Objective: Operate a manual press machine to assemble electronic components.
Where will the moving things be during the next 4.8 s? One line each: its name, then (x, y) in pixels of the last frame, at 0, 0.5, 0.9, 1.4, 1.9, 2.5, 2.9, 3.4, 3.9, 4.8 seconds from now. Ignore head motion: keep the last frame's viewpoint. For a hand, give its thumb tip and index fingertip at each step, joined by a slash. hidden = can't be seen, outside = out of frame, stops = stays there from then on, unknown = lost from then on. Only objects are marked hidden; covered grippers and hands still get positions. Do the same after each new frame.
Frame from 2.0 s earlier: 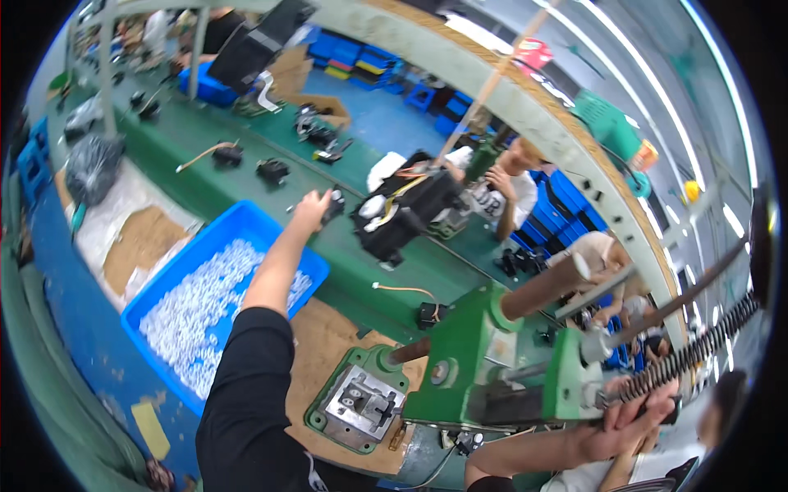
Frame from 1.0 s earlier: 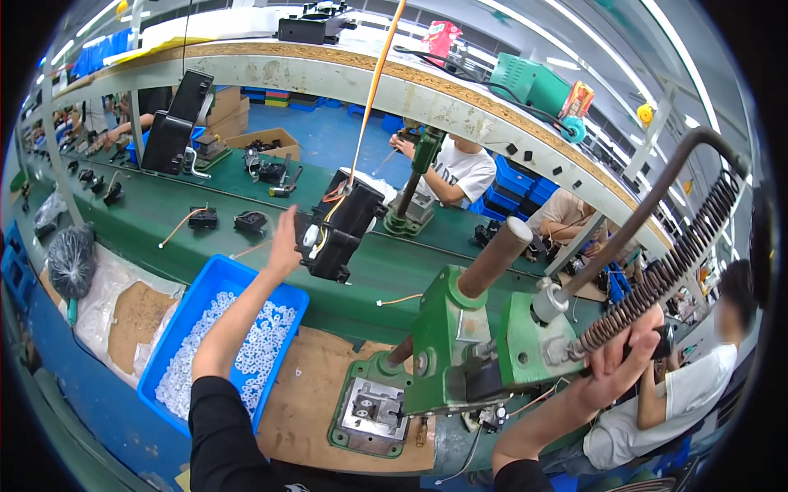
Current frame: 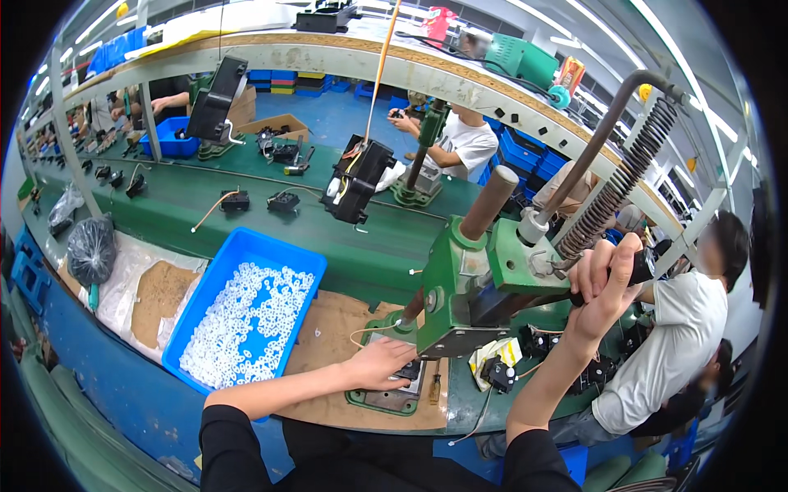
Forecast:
press lever with black grip: (612, 277) (611, 275) (609, 272) (604, 273) (602, 274) (605, 273) (606, 276) (604, 272) (516, 432) (603, 255)
small white plastic cam: hidden hidden hidden (322, 337) (403, 354) hidden hidden hidden hidden hidden
left hand: (405, 384)/(417, 354) (280, 351)/(277, 336) (260, 380)/(258, 374) (312, 358)/(316, 341) (399, 356)/(397, 351) (404, 361)/(406, 354) (406, 364)/(408, 357) (407, 360)/(404, 345) (415, 379)/(412, 343) (401, 377)/(400, 347)
right hand: (628, 244)/(614, 264) (627, 245)/(612, 264) (623, 241)/(608, 264) (615, 240)/(605, 263) (620, 234)/(598, 245) (619, 236)/(599, 252) (622, 241)/(603, 258) (664, 247)/(626, 238) (485, 468)/(514, 454) (677, 217)/(629, 239)

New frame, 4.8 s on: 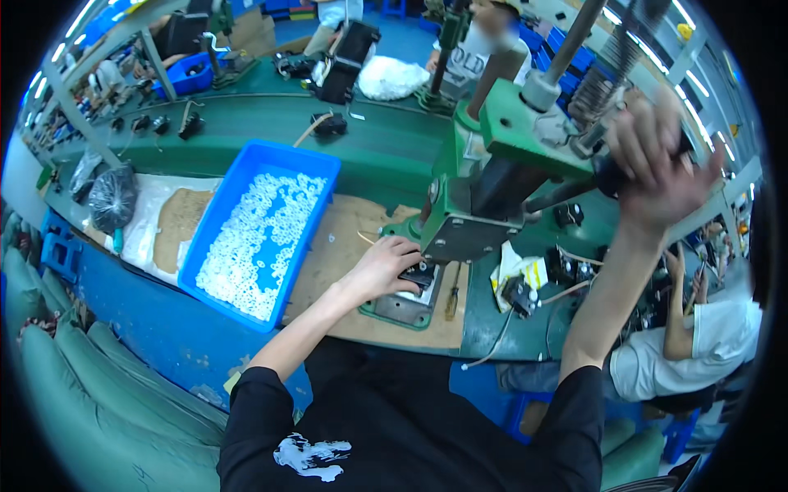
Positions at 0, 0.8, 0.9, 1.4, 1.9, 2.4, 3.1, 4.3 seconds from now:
press lever with black grip: (640, 162) (650, 182) (655, 186) (647, 174) (638, 148) (636, 180) (633, 184) (644, 198)
black component with orange wire: (417, 276) (431, 148) (431, 148) (431, 148) hidden hidden hidden hidden
black component with orange wire: (329, 124) (344, 130) (348, 130) (397, 154) (396, 159) (408, 180) (416, 287) (416, 333)
left hand: (415, 291)/(417, 258) (353, 134)/(342, 126) (353, 137)/(343, 129) (397, 166)/(416, 153) (392, 171)/(398, 145) (399, 196)/(400, 167) (412, 291)/(419, 250) (407, 330)/(422, 289)
right hand: (727, 140)/(672, 147) (705, 180)/(668, 176) (703, 175)/(667, 171) (693, 160)/(669, 158) (682, 128)/(651, 135) (678, 157)/(642, 157) (672, 155)/(639, 157) (680, 173)/(644, 171)

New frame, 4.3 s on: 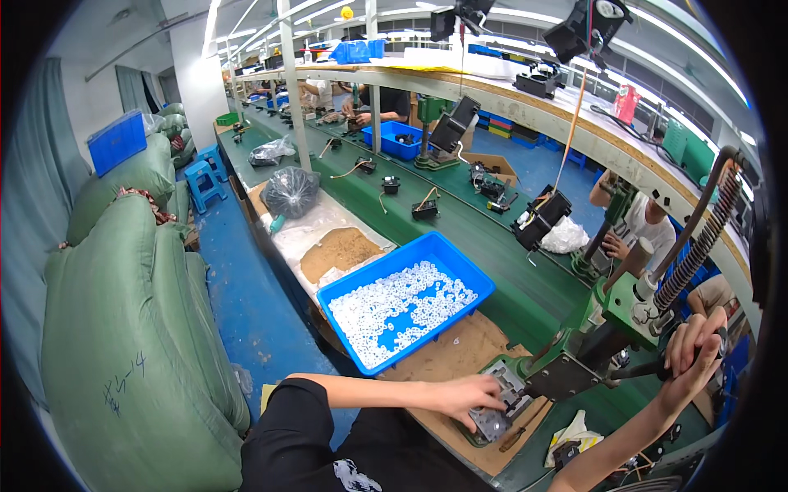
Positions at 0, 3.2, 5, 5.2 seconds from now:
press lever with black grip: (689, 357) hidden hidden (677, 341)
black component with orange wire: (490, 421) (509, 386) stops
left hand: (471, 428)/(503, 403) (383, 316)/(385, 309) (422, 455)/(422, 454) (428, 450)/(436, 447)
right hand: (718, 335)/(697, 338) (625, 273)/(627, 268) unknown

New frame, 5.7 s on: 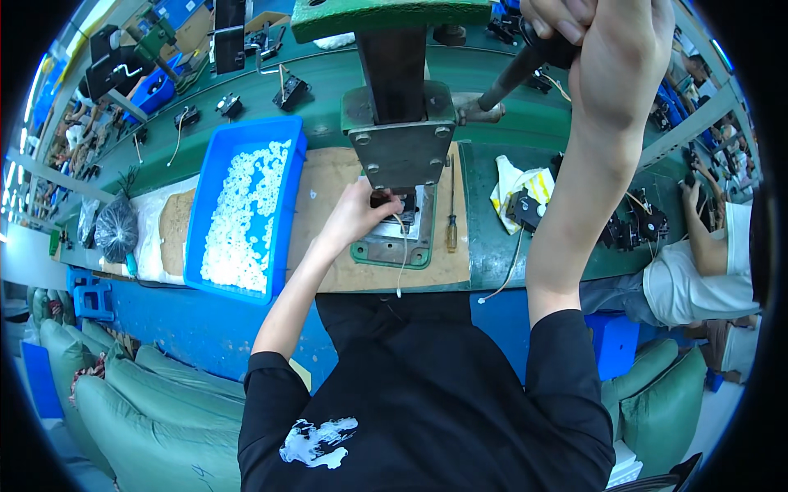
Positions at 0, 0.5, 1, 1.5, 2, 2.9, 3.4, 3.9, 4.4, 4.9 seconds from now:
press lever with black grip: (560, 34) (600, 27) (521, 295) (505, 292) outside (604, 31) stops
black component with orange wire: (394, 200) (398, 202) (392, 206) (387, 203) (426, 160) (495, 87) stops
black component with red and blue wires: (635, 226) (635, 226) (635, 226) (635, 226) (635, 226) (626, 265) (555, 314) (355, 209) (380, 201) (375, 193)
left hand: (397, 207)/(396, 195) (401, 207)/(401, 183) (404, 214)/(408, 177) (403, 220)/(395, 178) (317, 161)/(308, 152) (327, 232)/(297, 207) (487, 326)/(547, 272) (351, 235)/(332, 193) (378, 229)/(372, 183) (380, 232)/(371, 184)

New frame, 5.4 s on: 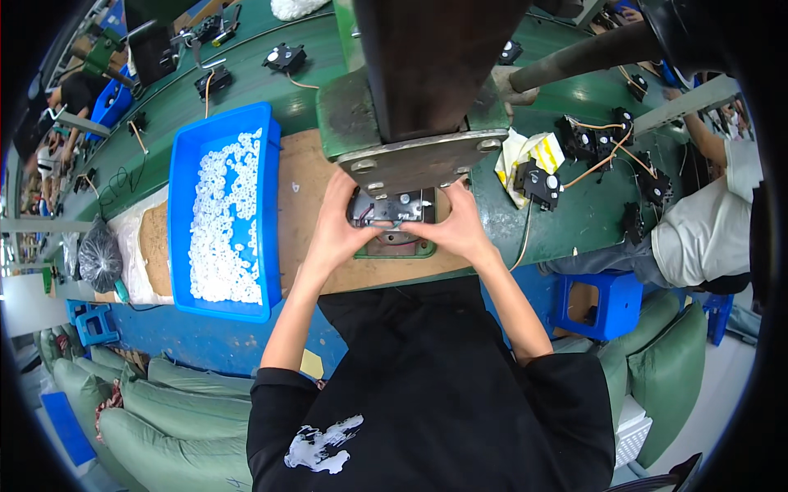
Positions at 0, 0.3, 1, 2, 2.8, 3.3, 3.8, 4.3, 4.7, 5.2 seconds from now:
press lever with black grip: (689, 31) (689, 31) (689, 31) (689, 31) (689, 31) (689, 31) (689, 31) hidden hidden (702, 344)
small white plastic cam: hidden hidden (241, 247) (399, 191) (402, 188) (402, 191) (408, 190) (403, 185) stops
left hand: (382, 227)/(365, 177) (351, 228)/(328, 170) (245, 253)/(244, 242) (401, 201)/(399, 179) (401, 195)/(394, 180) (399, 198)/(394, 185) (405, 200)/(401, 177) (400, 193)/(373, 143) (406, 197)/(379, 144) (401, 196)/(372, 145)
right hand: (403, 226)/(422, 167) (401, 217)/(411, 171) (407, 217)/(417, 167) (405, 217)/(415, 166) (406, 218)/(414, 168) (411, 217)/(418, 169) (458, 192)/(460, 152) unknown

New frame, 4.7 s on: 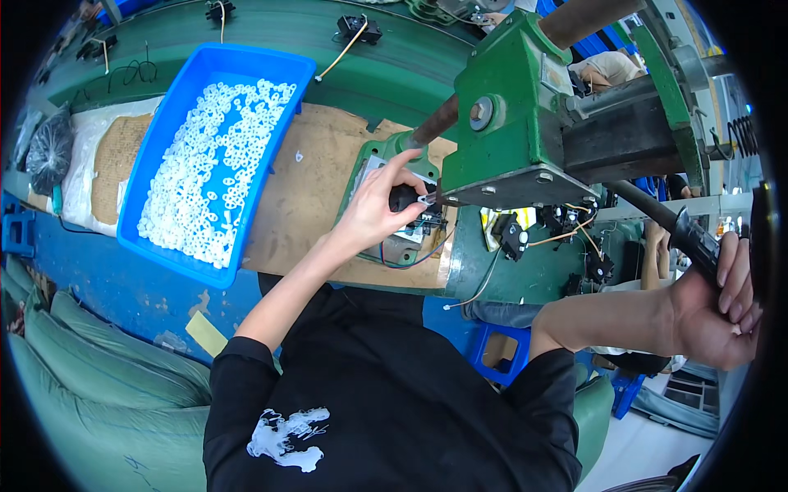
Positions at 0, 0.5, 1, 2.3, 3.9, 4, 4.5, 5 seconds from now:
press lever with black grip: (714, 264) (686, 315) (714, 268) (682, 323) (677, 321) (673, 328) (696, 292) (716, 193)
black component with red and blue wires: (415, 205) (415, 205) (415, 205) (415, 205) (415, 205) (415, 205) (408, 208) (400, 211)
small white plastic cam: (426, 199) (421, 196) (418, 201) (423, 204) (423, 203) (420, 204) (418, 203) (400, 205)
left hand: (420, 208)/(418, 151) (415, 205)/(411, 149) (410, 206)/(412, 158) (410, 210)/(418, 165) (410, 210)/(418, 172) (409, 209)/(415, 171) (407, 208)/(415, 170) (401, 232)/(408, 195)

